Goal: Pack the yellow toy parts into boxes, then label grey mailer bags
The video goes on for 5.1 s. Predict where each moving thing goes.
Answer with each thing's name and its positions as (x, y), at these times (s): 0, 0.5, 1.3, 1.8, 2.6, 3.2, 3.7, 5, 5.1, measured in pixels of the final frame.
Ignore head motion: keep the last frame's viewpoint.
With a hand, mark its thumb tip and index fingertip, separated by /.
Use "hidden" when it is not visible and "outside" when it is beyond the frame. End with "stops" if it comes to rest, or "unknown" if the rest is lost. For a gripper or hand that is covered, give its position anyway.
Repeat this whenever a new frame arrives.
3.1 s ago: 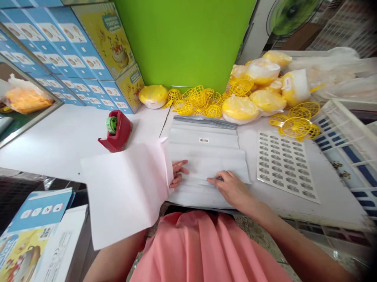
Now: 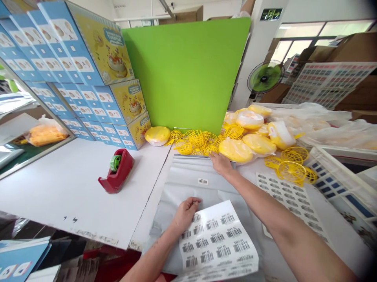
barcode label sheet: (217, 241) (221, 247) (221, 257) (214, 274) (216, 257) (218, 259) (223, 253) (222, 253) (220, 252)
grey mailer bag: (203, 198) (202, 202) (189, 221) hidden hidden hidden hidden hidden hidden
left hand: (200, 201)/(201, 203) (199, 203)/(202, 203) (216, 232)/(214, 231) (214, 228)/(213, 226) (197, 206)/(196, 210) (196, 205)/(193, 213) (197, 208)/(194, 214) (194, 210)/(194, 215) (194, 210)/(194, 215)
right hand: (214, 160)/(209, 156) (215, 162)/(212, 160) (223, 198)/(219, 199) (223, 221)/(219, 223) (207, 207)/(204, 208) (205, 211)/(201, 209) (209, 188)/(208, 191) (215, 168)/(211, 165) (215, 167)/(213, 161)

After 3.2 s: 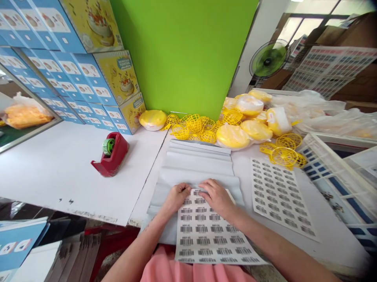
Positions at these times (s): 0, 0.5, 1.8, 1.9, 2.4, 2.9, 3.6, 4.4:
barcode label sheet: (212, 231) (217, 226) (216, 227) (214, 226) (213, 225) (230, 247) (220, 228) (219, 230)
grey mailer bag: (197, 174) (197, 174) (197, 180) (197, 181) (197, 180) (176, 216) hidden hidden
left hand: (193, 186)/(190, 193) (193, 189)/(190, 195) (191, 191)/(191, 196) (191, 191)/(191, 196) (191, 191)/(191, 196) (213, 213)/(219, 217) (195, 185)/(193, 182) (189, 184)/(189, 194)
right hand: (201, 192)/(197, 190) (206, 172)/(205, 174) (212, 153)/(208, 150) (212, 152)/(210, 146) (209, 146)/(209, 147) (214, 216)/(213, 218) (205, 187)/(196, 182) (198, 191)/(193, 195)

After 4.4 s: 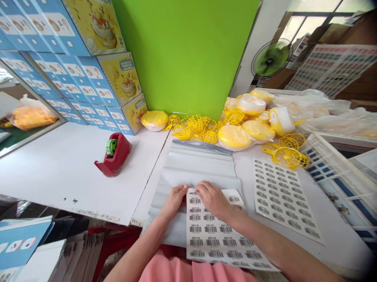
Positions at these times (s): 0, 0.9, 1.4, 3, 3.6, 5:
barcode label sheet: (221, 231) (221, 230) (220, 231) (219, 223) (219, 230) (205, 220)
grey mailer bag: (199, 174) (199, 174) (199, 174) (198, 181) (198, 185) hidden
left hand: (190, 184)/(190, 195) (192, 186)/(186, 198) (193, 186)/(187, 197) (192, 187)/(186, 198) (192, 188)/(187, 199) (182, 193)/(179, 174)
right hand: (199, 191)/(195, 196) (203, 166)/(204, 168) (197, 165)/(197, 164) (206, 149)/(207, 147) (215, 150)/(214, 151) (228, 189)/(224, 184)

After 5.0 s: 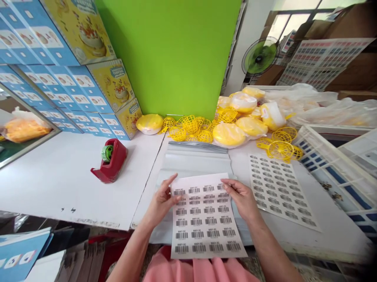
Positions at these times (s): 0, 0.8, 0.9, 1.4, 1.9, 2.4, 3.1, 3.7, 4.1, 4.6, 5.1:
barcode label sheet: (203, 217) (197, 216) (196, 214) (193, 223) stops
grey mailer bag: (197, 167) (197, 167) (197, 167) (197, 167) (197, 167) (197, 167) (197, 167) (197, 167) (195, 175) stops
small barcode sticker: hidden hidden hidden hidden hidden (208, 172) (198, 168) stops
left hand: (179, 193)/(175, 175) (178, 191)/(178, 191) (178, 192)/(178, 193) (181, 187)/(181, 179) (194, 185)/(196, 187) stops
right hand: (224, 186)/(220, 181) (216, 192)/(214, 182) (217, 189)/(217, 184) (208, 187)/(210, 191) (207, 183)/(204, 184) (208, 171)/(207, 173) (199, 166)/(199, 169) (198, 160)/(195, 160) (209, 154)/(206, 153) (210, 154)/(207, 155) (208, 165)/(209, 166)

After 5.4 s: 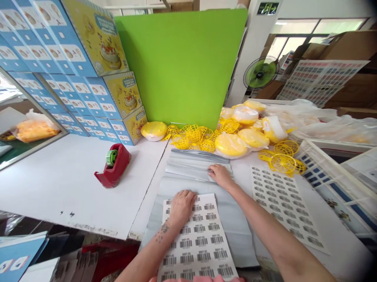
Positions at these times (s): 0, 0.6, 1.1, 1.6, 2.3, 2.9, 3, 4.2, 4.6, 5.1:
barcode label sheet: (196, 237) (213, 249) (200, 239) (201, 238) (201, 238) (201, 237) stops
grey mailer bag: (197, 185) (193, 202) hidden hidden hidden hidden hidden hidden hidden hidden
left hand: (195, 196)/(195, 199) (215, 226)/(219, 228) (205, 199)/(203, 203) (189, 194)/(191, 199) (190, 198)/(192, 201) stops
right hand: (210, 173)/(208, 171) (215, 202)/(217, 206) (214, 199)/(207, 199) (207, 197)/(201, 195) (203, 176)/(203, 178) (201, 180)/(199, 168) (199, 178)/(197, 168) (208, 164)/(207, 164) (210, 164)/(209, 165) (208, 170)/(207, 169)

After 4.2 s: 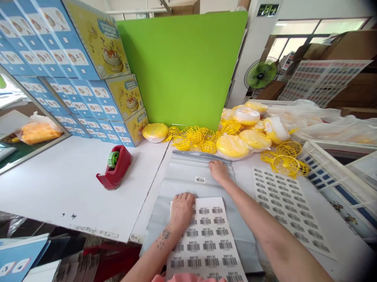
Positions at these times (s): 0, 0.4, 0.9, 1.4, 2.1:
barcode label sheet: (203, 237) (203, 237) (203, 237) (213, 247) (208, 240)
grey mailer bag: (199, 190) (199, 189) (199, 188) (196, 199) hidden
left hand: (191, 200)/(193, 203) (191, 199)/(193, 203) (191, 199)/(194, 203) (202, 211)/(205, 216) (200, 197)/(201, 199)
right hand: (209, 165)/(208, 165) (211, 165)/(210, 166) (209, 171)/(208, 170) (214, 186)/(213, 190) (214, 202)/(208, 198)

